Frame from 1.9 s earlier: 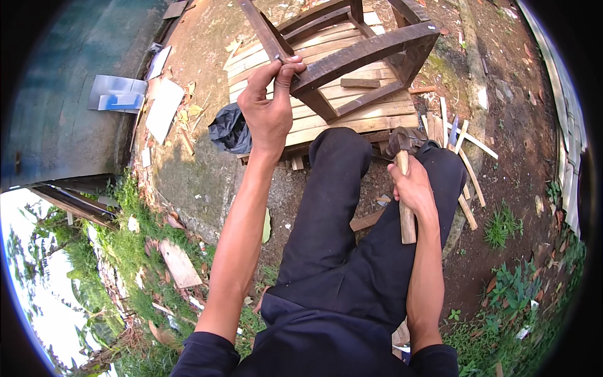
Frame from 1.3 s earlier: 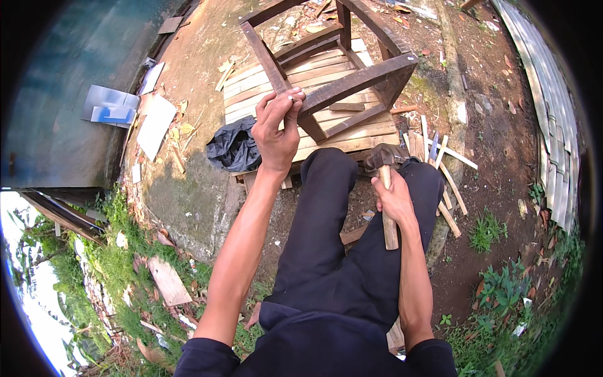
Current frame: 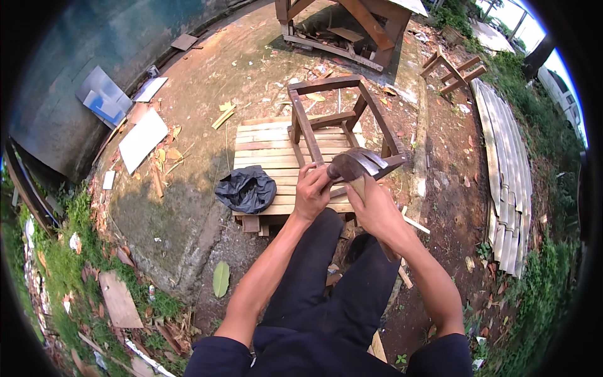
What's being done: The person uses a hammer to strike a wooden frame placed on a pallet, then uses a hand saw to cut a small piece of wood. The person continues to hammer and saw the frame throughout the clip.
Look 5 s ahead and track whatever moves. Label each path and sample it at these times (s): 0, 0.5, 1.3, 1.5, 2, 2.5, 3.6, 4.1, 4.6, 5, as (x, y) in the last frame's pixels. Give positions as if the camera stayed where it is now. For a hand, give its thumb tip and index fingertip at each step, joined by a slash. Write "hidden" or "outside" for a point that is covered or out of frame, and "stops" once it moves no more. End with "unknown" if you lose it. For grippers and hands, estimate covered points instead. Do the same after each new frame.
claw hammer with wooden handle: (359, 185) (373, 178) (358, 180) (385, 169) (384, 182) (372, 187) (367, 180) (376, 183) (372, 176) (362, 174)
left hand: (333, 179)/(334, 173) (333, 177)/(334, 171) (333, 181)/(336, 175) (333, 179)/(334, 171) (335, 179)/(331, 176) (336, 178)/(331, 172) (323, 166)/(323, 159) (330, 179)/(331, 175) (333, 174)/(334, 175) (336, 179)/(338, 174)
right hand: (350, 180)/(361, 176) (360, 175)/(374, 177) (347, 181)/(359, 180) (372, 174)/(383, 175) (375, 186)/(384, 186) (364, 189)/(375, 190) (362, 181)/(372, 184) (369, 186)/(381, 189) (365, 177)/(374, 178) (356, 178)/(367, 178)

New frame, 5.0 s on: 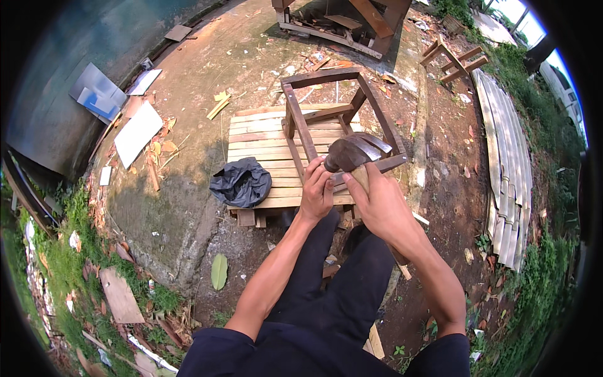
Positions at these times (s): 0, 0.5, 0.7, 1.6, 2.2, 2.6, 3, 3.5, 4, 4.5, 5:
claw hammer with wooden handle: (359, 174) (390, 176) (359, 193) (368, 183) (430, 221) (444, 259) (434, 262) (436, 230) (451, 170) (461, 159) (489, 163)
dark wooden stool frame: (339, 127) (339, 129) (342, 130) (344, 128) (340, 135) (354, 118) (336, 125) (334, 134) stops
left hand: (333, 177)/(335, 171) (338, 183)/(336, 181) (338, 184)/(336, 181) (337, 180)/(337, 174) (292, 151)/(298, 141) (363, 119)/(358, 107) (348, 144)/(340, 133) (354, 172)/(350, 159) (350, 175)/(344, 165) (354, 178)/(344, 171) (353, 178)/(345, 171)
right hand: (353, 180)/(364, 179) (367, 185)/(376, 179) (349, 192)/(362, 194) (360, 190)/(369, 186) (423, 214)/(417, 226) (441, 251)/(433, 259) (430, 255)/(423, 262) (426, 237)/(426, 229) (440, 179)/(435, 183) (445, 172)/(451, 175) (463, 159)/(468, 157)

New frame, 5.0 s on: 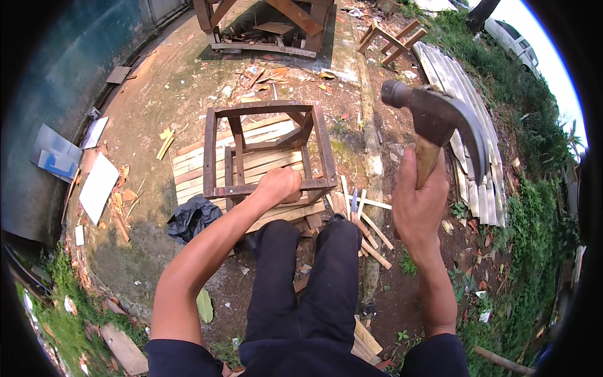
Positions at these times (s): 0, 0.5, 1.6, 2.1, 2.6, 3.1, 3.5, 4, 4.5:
claw hammer with wooden handle: (428, 151) (408, 172) (356, 181) (358, 180) (357, 180) (357, 178) (419, 170) (418, 153) (365, 200)
left hand: (296, 193)/(287, 188) (296, 191)/(287, 187) (296, 189)/(289, 183) (297, 186)/(289, 180) (297, 186)/(291, 181) (297, 192)/(290, 186) (293, 189)/(290, 184) (292, 184)/(288, 181) (296, 184)/(291, 168)
right hand: (393, 156)/(402, 149) (389, 171)/(397, 166) (346, 181)/(359, 185) (350, 185)/(360, 189) (350, 183)/(362, 191) (348, 183)/(360, 190) (406, 156)/(400, 161) (406, 153)/(404, 156) (359, 203)/(354, 216)

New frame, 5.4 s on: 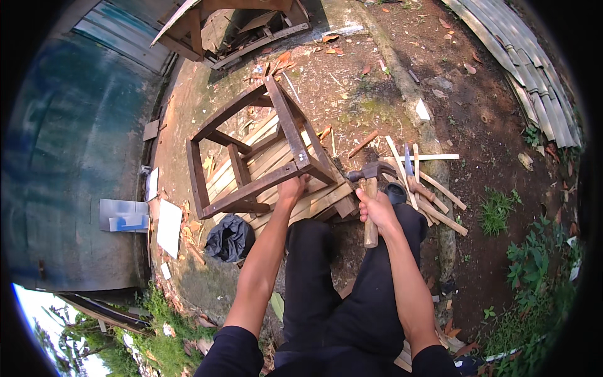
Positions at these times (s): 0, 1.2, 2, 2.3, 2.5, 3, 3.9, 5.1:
claw hammer with wooden handle: (371, 190) (396, 184) (396, 183) (394, 183) (392, 184) (385, 186) (348, 194) (351, 192)
dark wooden stool frame: (259, 151) (260, 146) (235, 142) (234, 145) (239, 143) (236, 148) stops
small brown wood block: hidden (371, 196) (371, 193) (369, 193) (366, 193) (359, 198) (276, 220) (273, 223)
left hand: (307, 175)/(298, 169) (311, 118)/(285, 124) (230, 148)/(231, 154) (272, 166)/(254, 149) (273, 163)/(257, 147) (262, 170)/(249, 146) (288, 220)/(280, 212) (231, 227)/(230, 230)
right hand: (356, 188)/(360, 197) (378, 191)/(376, 180) (382, 189)/(379, 177) (381, 185)/(377, 176) (379, 187)/(376, 175) (368, 190)/(369, 180) (333, 192)/(336, 189) (338, 190)/(337, 196)

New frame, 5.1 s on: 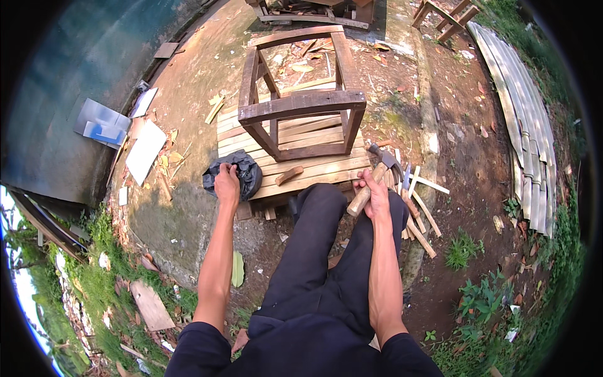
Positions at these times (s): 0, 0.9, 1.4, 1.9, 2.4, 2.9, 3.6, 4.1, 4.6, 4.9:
claw hammer with wooden handle: (377, 175) (390, 176) (385, 176) (438, 144) (402, 77) (421, 58) (428, 55) (418, 56) (394, 89) (426, 71)
left hand: (235, 165)/(231, 168) (350, 83)/(348, 81) (351, 83)/(347, 79) (363, 89)/(357, 82) (365, 93)/(363, 87) (366, 97)/(365, 91) (365, 98)/(362, 91) (367, 100)/(363, 95) (363, 101)/(362, 96) (356, 97)/(346, 77)
right hand: (367, 169)/(362, 174) (382, 170)/(379, 173) (379, 168)/(374, 170) (422, 142)/(420, 149) (396, 88)/(413, 93) (408, 67)/(426, 76) (422, 82)/(433, 77) (408, 75)/(422, 68) (390, 103)/(405, 99) (424, 97)/(434, 89)

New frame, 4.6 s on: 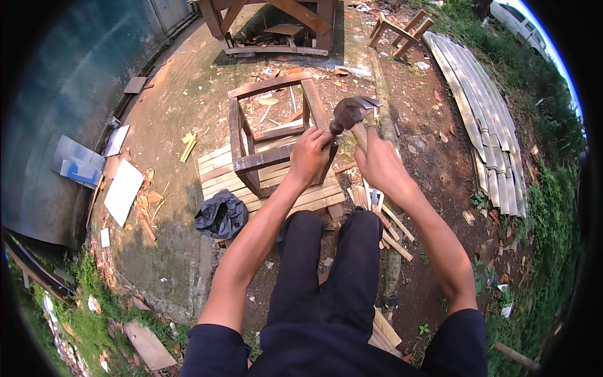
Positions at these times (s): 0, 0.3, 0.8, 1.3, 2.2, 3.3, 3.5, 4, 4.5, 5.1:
claw hammer with wooden handle: (359, 133) (385, 116) (360, 127) (376, 129) (335, 117) (329, 190) (312, 173) (327, 158) (353, 139) (386, 110)
left hand: (332, 141)/(331, 137) (326, 139)/(317, 122) (303, 158)/(300, 150) (303, 159)/(299, 152) (325, 167)/(299, 150) (306, 158)/(295, 152) (307, 156)/(299, 145) (301, 160)/(295, 152) stops
right hand: (356, 146)/(368, 139) (384, 139)/(392, 128) (360, 142)/(373, 138) (373, 145)/(385, 146) (327, 133)/(339, 132) (328, 207)/(334, 190) (319, 191)/(324, 172) (334, 176)/(337, 160) (350, 161)/(354, 149) (375, 119)/(383, 120)

